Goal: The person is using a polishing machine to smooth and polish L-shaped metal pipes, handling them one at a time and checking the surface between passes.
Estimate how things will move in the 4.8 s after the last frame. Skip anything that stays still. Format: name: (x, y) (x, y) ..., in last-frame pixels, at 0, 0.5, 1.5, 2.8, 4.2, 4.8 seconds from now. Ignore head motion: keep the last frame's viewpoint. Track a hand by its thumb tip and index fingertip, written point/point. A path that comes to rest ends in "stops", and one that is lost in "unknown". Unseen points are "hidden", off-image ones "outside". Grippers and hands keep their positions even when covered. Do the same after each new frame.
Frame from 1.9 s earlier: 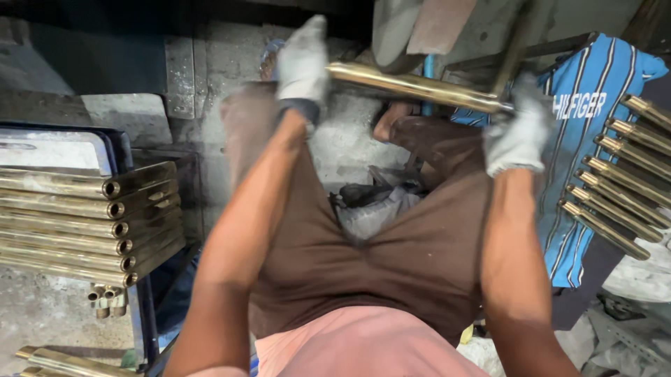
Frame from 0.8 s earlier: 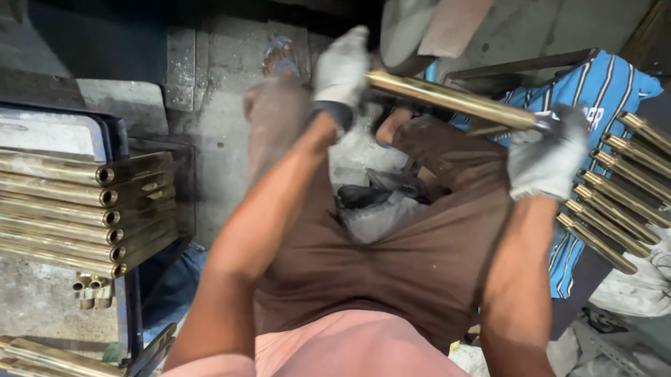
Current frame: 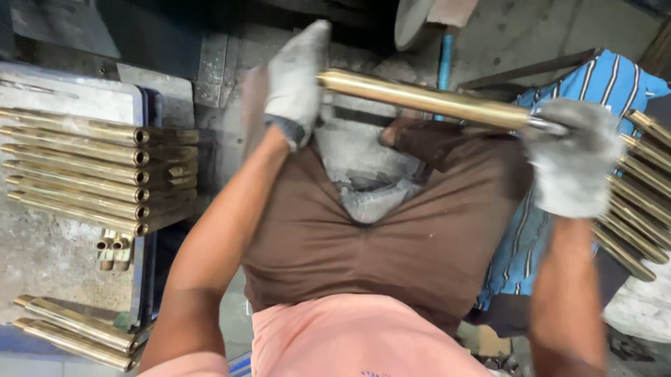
L-shaped brass pipe: (428, 99) (467, 92) (458, 97) (412, 78) (346, 79) (360, 63)
short steel plug tool: (545, 126) (563, 116) (565, 116) (497, 97) (454, 86) (456, 84)
left hand: (309, 35)/(320, 27) (369, 33)/(382, 40) (352, 38)/(366, 23) (321, 22)/(328, 28) (222, 29)/(238, 9) (245, 10)/outside
right hand: (536, 125)/(555, 113) (565, 120)/(573, 117) (561, 121)/(577, 112) (507, 78)/(510, 81) (475, 83)/(481, 68) (456, 87)/(469, 77)

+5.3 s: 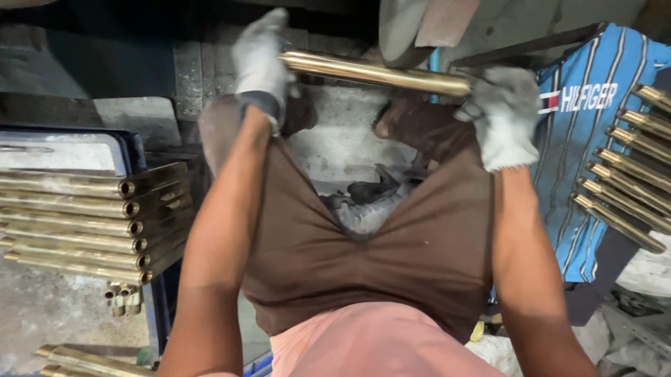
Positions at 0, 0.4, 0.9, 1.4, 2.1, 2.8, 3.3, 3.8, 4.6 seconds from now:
L-shaped brass pipe: (377, 74) (305, 76) (373, 76) (376, 71) (352, 64) (300, 91) (473, 329) (549, 346) (550, 288)
short steel plug tool: (475, 88) (406, 79) (467, 89) (474, 84) (453, 77) (409, 87) (580, 344) outside (510, 315)
left hand: (267, 23)/(279, 9) (187, 40)/(193, 32) (270, 23)/(275, 24) (276, 29)/(284, 32) (243, 24)/(254, 20) (163, 50)/(178, 46) (293, 207)/(321, 176) (454, 218)/(461, 203) (497, 247)/(494, 255)
right hand: (481, 91)/(496, 75) (427, 71)/(428, 63) (485, 77)/(487, 75) (498, 66)/(482, 76) (475, 52)/(461, 71) (450, 66)/(428, 80) (596, 368)/(599, 348) outside (533, 327)/(526, 329)

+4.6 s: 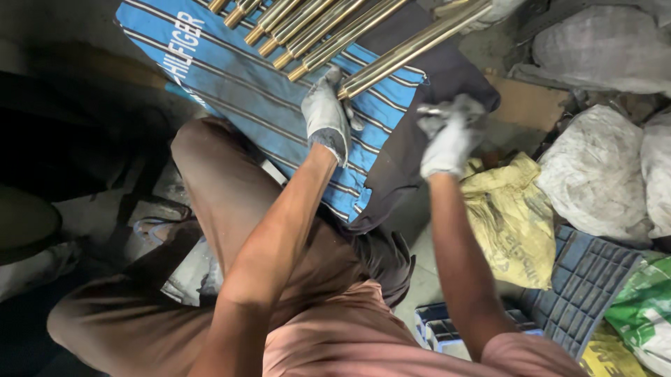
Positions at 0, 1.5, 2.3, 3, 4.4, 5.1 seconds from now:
L-shaped brass pipe: (417, 47) outside stops
short steel plug tool: (430, 110) (392, 107) (402, 100) (413, 86) hidden hidden
L-shaped brass pipe: hidden hidden hidden hidden outside (127, 366)
left hand: (329, 71)/(344, 78) outside outside outside outside outside
right hand: (460, 98)/(461, 105) (406, 96)/(417, 93) (415, 83)/(425, 80) (424, 67)/(429, 69) (216, 207)/(218, 179) (138, 344)/(118, 307)

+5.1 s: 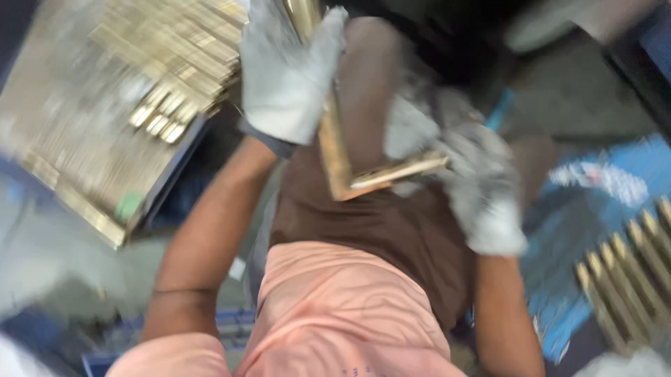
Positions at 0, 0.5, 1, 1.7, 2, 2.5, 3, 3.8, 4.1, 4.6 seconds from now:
L-shaped brass pipe: (320, 89) (448, 31) (455, 14) (493, 21) (498, 27) (582, 92) (570, 94) (454, 159) (546, 197) (636, 173)
left hand: (333, 27)/(312, 21) (467, 7)/outside outside outside outside outside outside (540, 182)/(525, 139) (665, 212)/(659, 160) (496, 103)/(467, 136)
right hand: (502, 181)/(473, 131) (510, 118)/(519, 104) (501, 95)/(509, 90) (505, 90)/(500, 88) (510, 79)/(497, 75) (502, 91)/(486, 86) (497, 98)/(489, 94) (494, 191)/(514, 158) (453, 209)/(481, 190) (526, 192)/(541, 172)

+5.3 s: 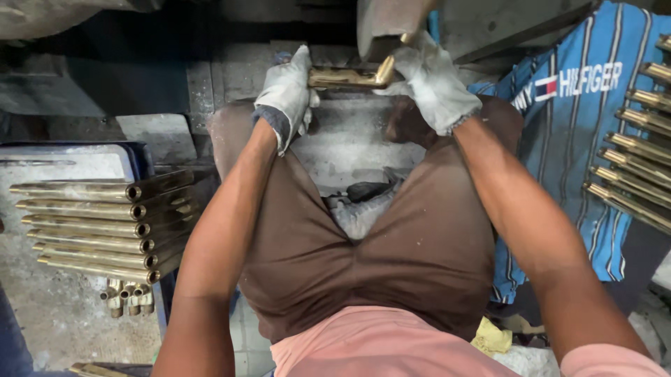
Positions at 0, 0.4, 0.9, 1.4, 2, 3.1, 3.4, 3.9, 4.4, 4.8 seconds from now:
L-shaped brass pipe: (393, 58) (420, 37) (437, 30) (440, 28) (419, 55) (461, 146) (490, 157) (537, 147) (477, 164) (506, 178)
left hand: (304, 47)/(312, 74) (302, 42)/(316, 78) (330, 47)/(347, 74) (332, 49)/(348, 79) (303, 37)/(325, 75) (293, 139)/(322, 180) unknown
right hand: (391, 58)/(393, 38) (394, 53)/(407, 46) (429, 36)/(434, 42) (435, 28)/(438, 36) (424, 29)/(414, 28) (433, 156)/(434, 157) (472, 164)/(463, 171) (495, 165)/(486, 171) (447, 173)/(429, 183) (447, 194)/(433, 179)

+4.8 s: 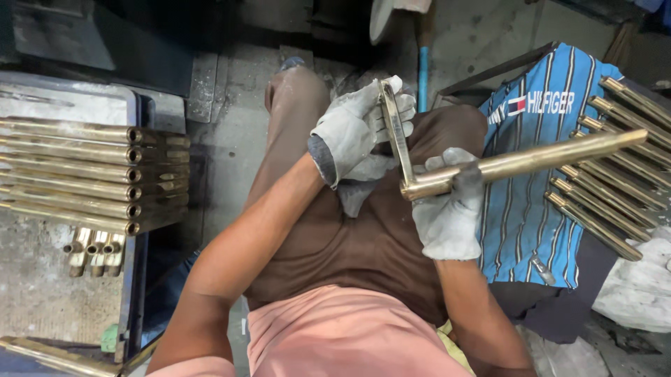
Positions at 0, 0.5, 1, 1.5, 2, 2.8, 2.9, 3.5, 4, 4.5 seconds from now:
L-shaped brass pipe: (519, 163) (484, 128) (486, 106) (473, 123) (489, 171) (413, 202) (403, 197) (352, 154) (344, 91) (349, 75)
left hand: (374, 89)/(394, 91) (384, 53)/(404, 68) (399, 59)/(417, 62) (366, 59)/(380, 61) (428, 144)/(435, 133) (390, 223)/(395, 136) (356, 217)/(347, 149) (311, 126)/(317, 127) (299, 68)/(290, 68) (295, 68)/(287, 69)
right hand: (471, 166)/(456, 157) (457, 104)/(444, 93) (463, 58)/(454, 60) (454, 105)/(439, 106) (492, 192)/(480, 190) (443, 198)/(419, 173) (419, 192)/(380, 191) (440, 116)/(407, 127) (447, 47)/(394, 54) (440, 61)/(397, 54)

